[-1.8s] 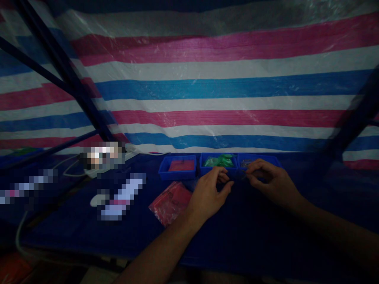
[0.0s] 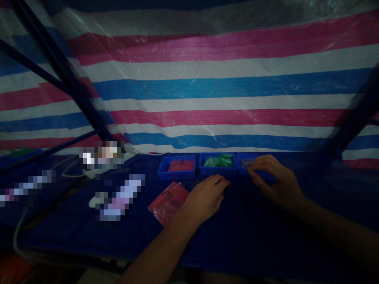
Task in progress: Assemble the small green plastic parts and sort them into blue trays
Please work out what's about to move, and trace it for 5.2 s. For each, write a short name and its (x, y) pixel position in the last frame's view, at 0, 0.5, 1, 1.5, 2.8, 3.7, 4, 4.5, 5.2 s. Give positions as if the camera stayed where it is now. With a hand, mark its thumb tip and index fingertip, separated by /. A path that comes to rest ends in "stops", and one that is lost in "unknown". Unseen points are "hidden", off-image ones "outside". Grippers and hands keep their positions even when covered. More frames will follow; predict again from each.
small clear plastic bag: hidden (240, 182) (235, 181) (234, 182) (233, 182) (235, 178) (236, 181) (233, 178) (249, 161)
left hand: (222, 192)/(233, 185) (237, 194)/(249, 173) (232, 187)/(236, 173) (236, 192)/(237, 179) (243, 192)/(239, 179) (230, 181)/(227, 184) (241, 189)/(241, 181) (230, 183)/(233, 181) (221, 183)/(216, 180)
right hand: (251, 175)/(248, 172) (238, 189)/(234, 184) (239, 186)/(239, 181) (239, 187)/(237, 181) (240, 189)/(236, 182) (242, 178)/(242, 175) (240, 186)/(238, 179) (241, 181)/(239, 176) (259, 164)/(250, 159)

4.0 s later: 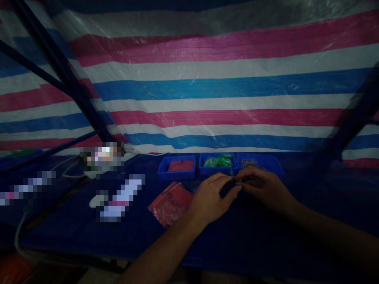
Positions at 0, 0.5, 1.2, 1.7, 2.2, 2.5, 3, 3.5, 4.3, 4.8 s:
small clear plastic bag: (236, 181) (233, 178) (249, 161) (246, 164) hidden hidden hidden hidden hidden hidden
small clear plastic bag: hidden hidden hidden (221, 186) (227, 188) (229, 189) (231, 191) (232, 183) stops
left hand: (240, 189)/(240, 181) (229, 183)/(233, 181) (221, 183)/(216, 180) (219, 186)/(222, 183) (225, 191)/(230, 187) (228, 195)/(232, 187) (227, 189)/(239, 185) (231, 187)/(235, 179) stops
right hand: (240, 185)/(238, 179) (240, 181)/(238, 176) (258, 164)/(250, 159) (249, 168)/(245, 163) (240, 193)/(232, 188) (240, 191)/(232, 185) (236, 196)/(230, 182) (237, 188)/(235, 181) stops

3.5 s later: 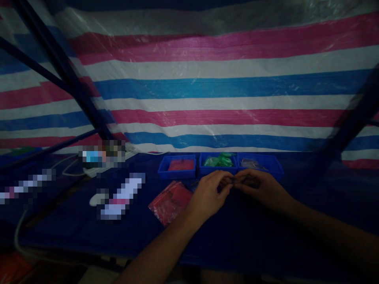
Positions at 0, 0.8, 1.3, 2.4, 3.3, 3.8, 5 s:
left hand: (231, 187)/(235, 179) (231, 189)/(234, 177) (230, 188)/(234, 178) (233, 187)/(231, 174) (236, 186)/(238, 187) (237, 186)/(236, 182) (237, 188)/(236, 187)
right hand: (237, 187)/(235, 181) (237, 189)/(236, 179) (238, 188)/(236, 178) (238, 184)/(238, 175) (238, 193)/(235, 180) (243, 175)/(242, 169) (238, 191)/(236, 179)

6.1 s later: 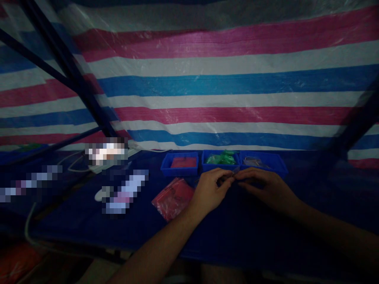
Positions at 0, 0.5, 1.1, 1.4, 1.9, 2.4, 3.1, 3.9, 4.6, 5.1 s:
small clear plastic bag: (235, 175) (236, 180) (233, 181) (248, 161) hidden hidden hidden hidden hidden hidden
small clear plastic bag: hidden hidden hidden hidden hidden (236, 181) (235, 179) (230, 173) (223, 171) (228, 175)
left hand: (234, 179)/(237, 177) (233, 181)/(238, 177) (233, 183)/(232, 167) (224, 179)/(223, 176) (213, 187)/(217, 189) (233, 184)/(239, 170) (233, 181)/(236, 180) (230, 175)/(232, 166) (222, 172)/(225, 168) (225, 177)/(229, 177)
right hand: (242, 186)/(237, 181) (244, 184)/(240, 182) (241, 185)/(233, 182) (254, 166)/(246, 157) (251, 170)/(245, 168) (241, 187)/(235, 176) (236, 180)/(240, 179) (233, 180)/(233, 174) (225, 174)/(224, 172) (231, 178)/(230, 169)

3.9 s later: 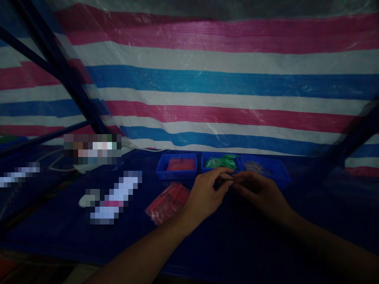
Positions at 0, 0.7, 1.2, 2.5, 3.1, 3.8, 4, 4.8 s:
small clear plastic bag: (232, 179) (225, 176) (230, 181) (232, 180) (231, 182) (232, 181) (233, 181) (232, 177)
left hand: (233, 182)/(236, 172) (224, 178)/(227, 174) (227, 183)/(231, 183) (231, 186)/(235, 176) (231, 183)/(232, 179) (231, 181)/(227, 168) (229, 179)/(226, 167) (230, 179)/(230, 175)
right hand: (236, 187)/(235, 180) (228, 180)/(226, 178) (233, 185)/(232, 175) (237, 181)/(235, 178) (236, 184)/(234, 179) (234, 188)/(234, 176) (236, 183)/(238, 173) (240, 180)/(236, 178)

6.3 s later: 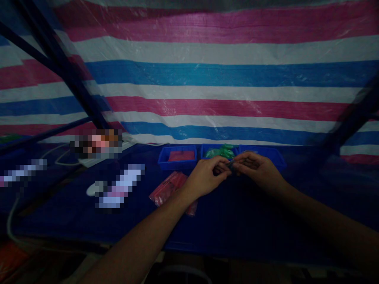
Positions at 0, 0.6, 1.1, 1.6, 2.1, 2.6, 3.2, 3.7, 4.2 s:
small clear plastic bag: (231, 166) (231, 166) (231, 166) (232, 163) (232, 164) (231, 166) (229, 169) (230, 165) (251, 146)
left hand: (232, 174)/(234, 165) (231, 167)/(233, 167) (230, 167)/(232, 168) (231, 165)/(227, 161) (233, 166)/(233, 164) (231, 170)/(233, 171) (227, 168)/(229, 164) (230, 168)/(227, 154) (221, 170)/(220, 170)
right hand: (235, 167)/(236, 163) (235, 167)/(234, 163) (234, 168)/(233, 163) (236, 165)/(239, 161) (234, 173)/(232, 159) (237, 166)/(236, 156) (236, 170)/(234, 168) (235, 169)/(236, 160) (255, 149)/(252, 143)

